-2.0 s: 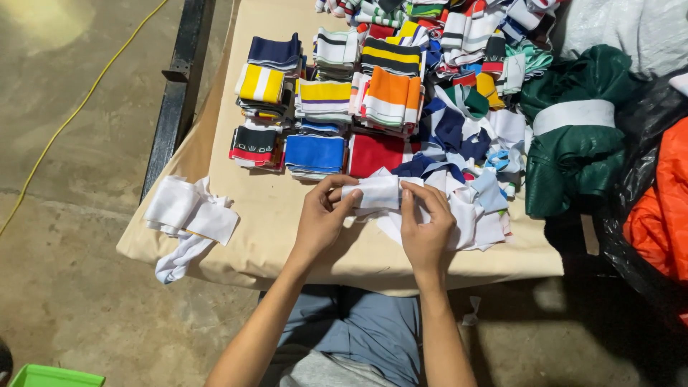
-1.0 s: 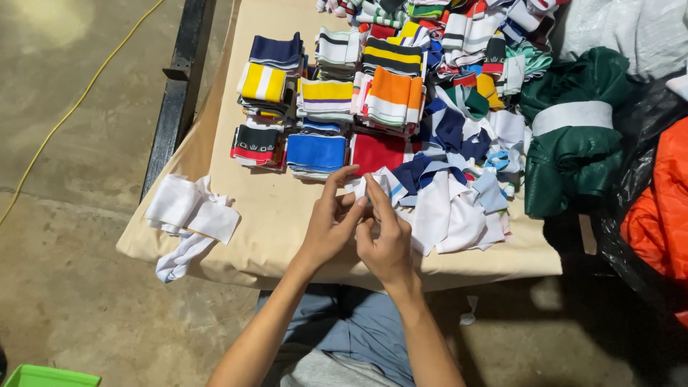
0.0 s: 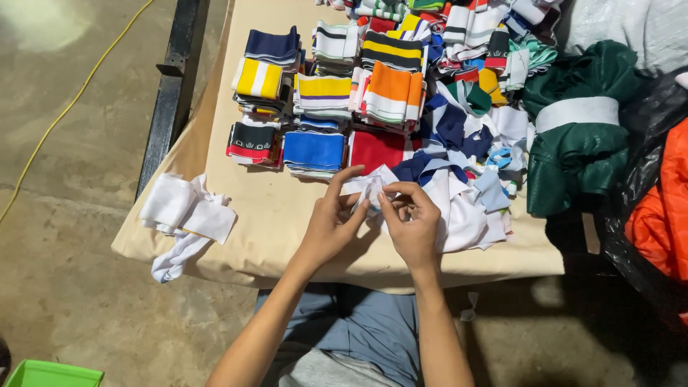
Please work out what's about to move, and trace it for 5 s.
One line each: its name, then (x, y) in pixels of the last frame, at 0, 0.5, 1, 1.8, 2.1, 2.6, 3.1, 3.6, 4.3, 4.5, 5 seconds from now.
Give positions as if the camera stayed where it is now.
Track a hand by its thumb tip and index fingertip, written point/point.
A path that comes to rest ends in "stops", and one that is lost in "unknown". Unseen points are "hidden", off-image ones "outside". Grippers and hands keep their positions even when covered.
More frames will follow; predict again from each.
white fabric strip with light blue stripe: (371, 188) (371, 189) (372, 187) (362, 199) (332, 187) (330, 176) (344, 187) (339, 183) (369, 196) (370, 192) (372, 202)
left hand: (369, 205)/(365, 169) (368, 202)/(363, 172) (367, 206)/(364, 176) (340, 179)/(344, 170) (289, 153)/(281, 138) (254, 149)/(245, 143) (285, 175)/(269, 167) (268, 174)/(245, 169) (372, 200)/(360, 186) (372, 203)/(363, 187) (364, 204)/(357, 185)
right hand: (381, 195)/(384, 190) (380, 196)/(383, 190) (373, 198)/(374, 191) (369, 205)/(377, 211) (363, 208)/(376, 215) (397, 194)/(404, 181) (407, 186)/(419, 172) (409, 186)/(415, 177) (377, 202)/(386, 191) (378, 203)/(382, 193) (375, 211)/(394, 177)

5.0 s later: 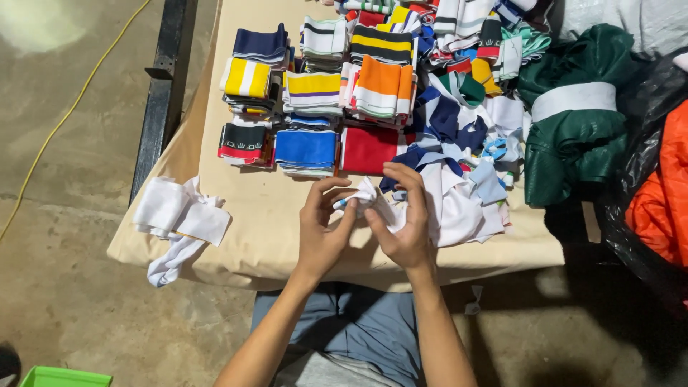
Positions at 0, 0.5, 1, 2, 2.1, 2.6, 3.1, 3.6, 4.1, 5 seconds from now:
white fabric strip with light blue stripe: (363, 198) (352, 190) (361, 192) (364, 194) (364, 194) (377, 192) (379, 208) (368, 198) (348, 179) (235, 134)
left hand: (355, 201)/(347, 181) (323, 180)/(308, 165) (331, 183)/(315, 168) (354, 193)/(339, 177) (354, 193)/(341, 177) (362, 215)/(358, 168) (371, 202)/(374, 191) (362, 198)/(355, 193) (332, 179)/(323, 166) (231, 148)/(231, 141)
right hand: (366, 207)/(384, 172) (381, 192)/(375, 197) (394, 183)/(390, 207) (370, 195)/(374, 195) (369, 195)/(374, 195) (376, 190)/(375, 201) (377, 203)/(381, 216) (374, 197)/(375, 207) (358, 178)/(359, 181) (245, 154)/(249, 151)

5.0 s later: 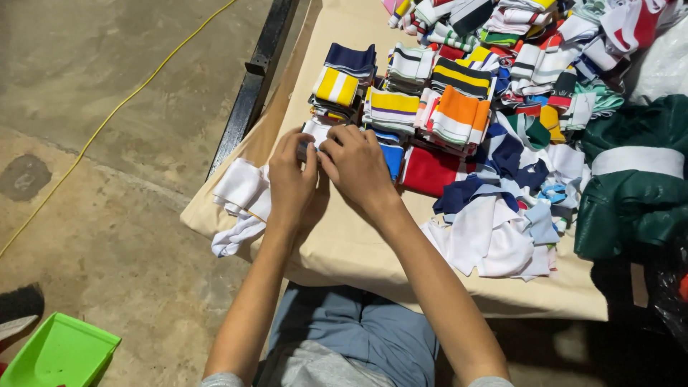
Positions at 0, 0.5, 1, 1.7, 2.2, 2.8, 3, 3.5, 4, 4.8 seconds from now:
bunch of white fabric scraps: (484, 235) (484, 235) (487, 238) (509, 235) (498, 241) (502, 241) (502, 239) (508, 238) (512, 238) (537, 234)
left hand: (310, 146)/(312, 139) (311, 145)/(308, 132) (435, 223)/(440, 208) (466, 239)/(471, 210) (456, 230)/(468, 219) (467, 248)/(472, 228) (467, 247)/(469, 221) (467, 253)/(468, 238) (464, 243)/(461, 230) (469, 233)/(462, 235)
right hand: (320, 154)/(324, 151) (330, 169)/(331, 151) (457, 234)/(490, 206) (506, 232)/(524, 209) (460, 230)/(471, 208) (499, 225)/(510, 216) (474, 221)/(489, 196) (487, 225)/(501, 206) (490, 214)/(499, 196) (506, 162)/(515, 150)

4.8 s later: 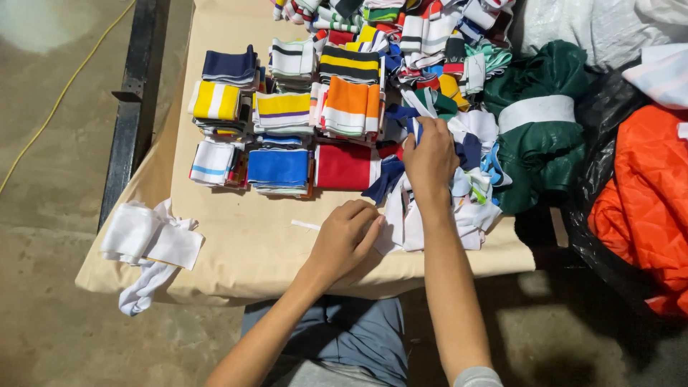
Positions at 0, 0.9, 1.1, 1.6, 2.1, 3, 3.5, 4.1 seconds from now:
navy fabric strip with white edge: (414, 127) (422, 121) (421, 128) (427, 130) (418, 162) (333, 205) (338, 205) (336, 215)
left hand: (383, 219)/(378, 222) (419, 153)/(409, 116) (413, 150)/(412, 127) (413, 150)/(416, 146) (390, 148)/(406, 152) (289, 191)/(301, 200) (274, 187)/(285, 194) (228, 197)/(243, 197)
right hand: (413, 136)/(419, 122) (438, 116)/(427, 119) (443, 119)/(432, 127) (467, 111)/(449, 126) (445, 109)/(436, 120) (369, 194)/(360, 192) (395, 187)/(391, 180) (429, 191)/(438, 183)

